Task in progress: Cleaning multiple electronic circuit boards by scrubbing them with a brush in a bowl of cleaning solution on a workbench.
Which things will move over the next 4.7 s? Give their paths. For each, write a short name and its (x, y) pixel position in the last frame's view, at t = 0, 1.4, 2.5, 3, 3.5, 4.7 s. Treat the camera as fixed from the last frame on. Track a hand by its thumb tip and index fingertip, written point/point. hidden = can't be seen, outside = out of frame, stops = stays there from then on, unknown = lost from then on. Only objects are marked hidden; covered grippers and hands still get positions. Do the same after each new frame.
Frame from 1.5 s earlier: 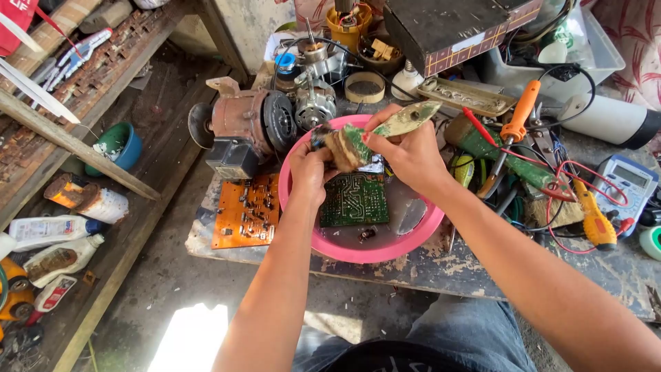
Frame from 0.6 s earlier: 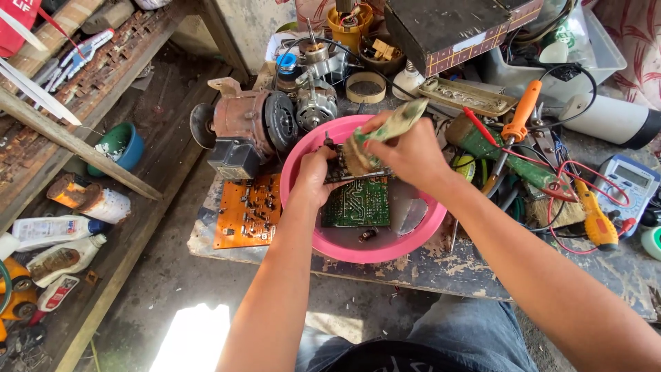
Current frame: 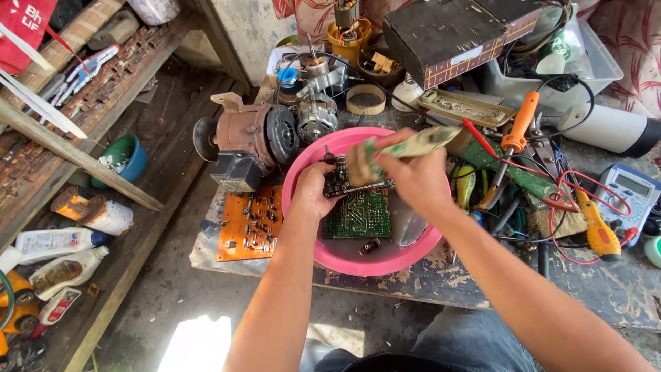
worn green-handled paintbrush: (398, 151) (418, 138) (397, 157) (419, 152) (424, 149) (379, 157)
right hand: (381, 159)/(373, 147) (399, 148)/(394, 138) (374, 166)/(368, 155) (398, 158)/(393, 148) (404, 153)/(399, 146) (364, 165)/(353, 155)

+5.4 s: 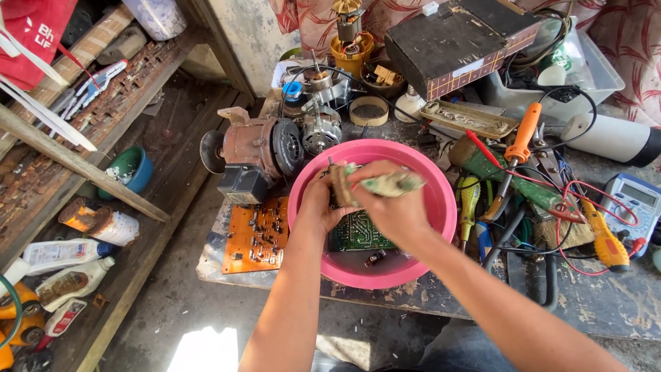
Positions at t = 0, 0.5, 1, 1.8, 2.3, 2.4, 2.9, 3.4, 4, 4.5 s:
worn green-handled paintbrush: (374, 185) (376, 182) (375, 189) (435, 167) (419, 173) (427, 166) (425, 161) (411, 155) (429, 153) (430, 159)
black circuit board with knobs: (346, 188) (342, 191) (349, 187) (360, 187) stops
right hand: (354, 189)/(342, 183) (358, 189)/(349, 179) (358, 193)/(348, 184) (420, 171)/(412, 162) (399, 180)/(392, 175) (410, 174)/(402, 168) (414, 165)/(405, 158) (397, 160)/(390, 151) (418, 160)/(408, 152) (415, 164)/(409, 154)

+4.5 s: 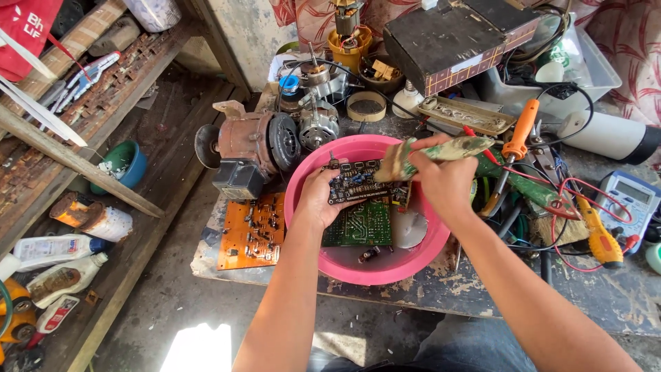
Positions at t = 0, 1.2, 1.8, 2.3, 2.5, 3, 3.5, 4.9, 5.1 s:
worn green-handled paintbrush: (429, 155) (412, 125) (385, 152) (393, 144) (423, 111) (425, 136) (417, 150) (397, 163) (380, 174)
black circuit board with knobs: (359, 181) (344, 185) (347, 202) (348, 200) (355, 189) (348, 188) (345, 185) (341, 185) (339, 188)
left hand: (338, 171)/(342, 164) (327, 195)/(341, 181) (327, 206)/(334, 201) (324, 200)/(335, 203) (338, 193)/(341, 184) (325, 176)/(315, 170) (318, 176)/(310, 169) (324, 179)/(326, 179) (323, 180)/(326, 178)
right hand: (413, 160)/(408, 149) (396, 128)/(402, 117) (373, 155)/(387, 145) (384, 148)/(391, 146) (403, 115)/(409, 108) (405, 142)/(406, 131) (403, 156)/(403, 146) (383, 170)/(375, 161) (362, 184)/(353, 174)

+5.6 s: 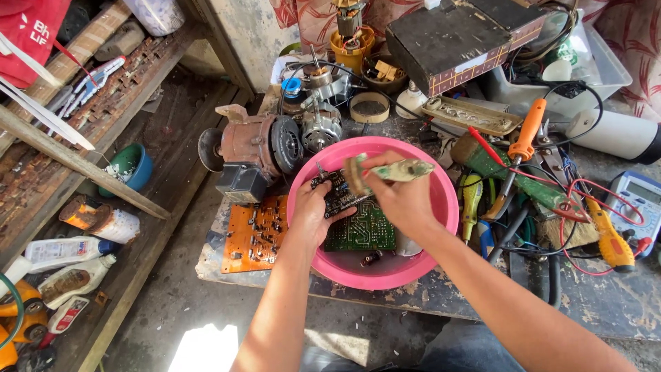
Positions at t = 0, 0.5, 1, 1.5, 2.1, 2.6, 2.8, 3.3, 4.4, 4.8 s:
worn green-handled paintbrush: (384, 173) (394, 176) (395, 185) (396, 184) (399, 167) (418, 156) (386, 174) (393, 169) (403, 167) (409, 165)
right hand: (366, 179)/(358, 169) (373, 178)/(372, 168) (374, 187)/(374, 178) (377, 187)/(375, 179) (378, 171)/(376, 162) (398, 156)/(395, 147) (366, 177)/(366, 165) (375, 168)/(375, 159) (372, 171)/(375, 151) (384, 169)/(383, 150)

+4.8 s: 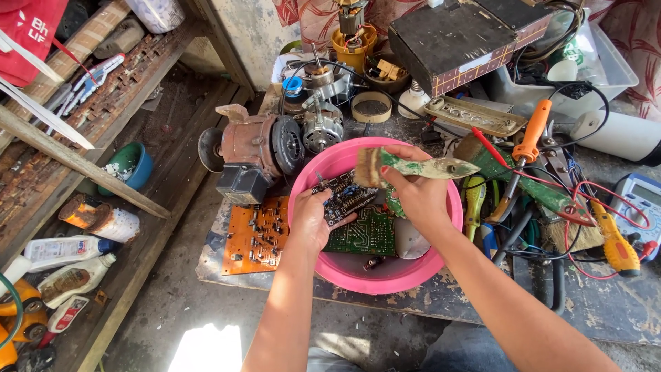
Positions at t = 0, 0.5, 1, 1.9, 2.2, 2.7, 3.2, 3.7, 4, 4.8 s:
worn green-handled paintbrush: (413, 167) (404, 169) (390, 181) (389, 181) (412, 166) (402, 175) (389, 183) (399, 176) (387, 185) (385, 182)
right hand: (387, 170)/(386, 152) (374, 175)/(375, 157) (366, 191)/(364, 170) (362, 194)/(360, 173) (383, 173)/(383, 154) (374, 182)/(374, 162) (367, 193)/(364, 172) (376, 182)/(372, 164) (364, 191)/(358, 172) (362, 195)/(361, 172)

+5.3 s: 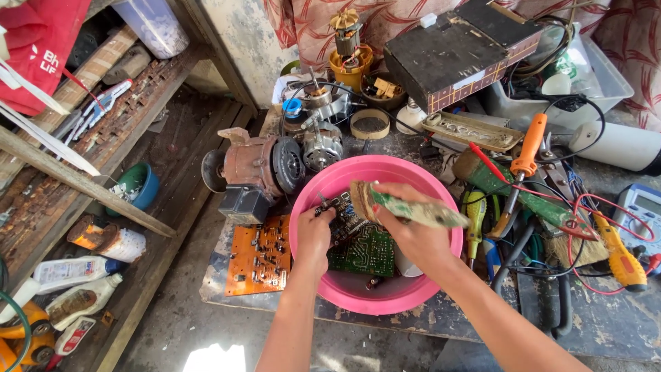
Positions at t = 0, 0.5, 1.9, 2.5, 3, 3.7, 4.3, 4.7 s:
worn green-handled paintbrush: (403, 208) (423, 258) (389, 164) (397, 167) (400, 166) (396, 181) (410, 169) (407, 175)
black circuit board with knobs: (344, 214) (351, 210) (354, 202) (355, 203) (353, 186) (351, 178) (354, 185) (354, 179)
left hand: (335, 206)/(329, 209) (334, 205)/(314, 203) (340, 193)/(339, 192) (338, 191)/(339, 193) (342, 182)/(342, 178) (338, 182)/(336, 171) stops
right hand: (372, 212)/(369, 191) (401, 243)/(397, 230) (382, 172)/(386, 179) (373, 174)/(379, 179) (378, 174)/(383, 176) (375, 186)/(372, 160) (385, 175)/(385, 156) (386, 181)/(384, 164)

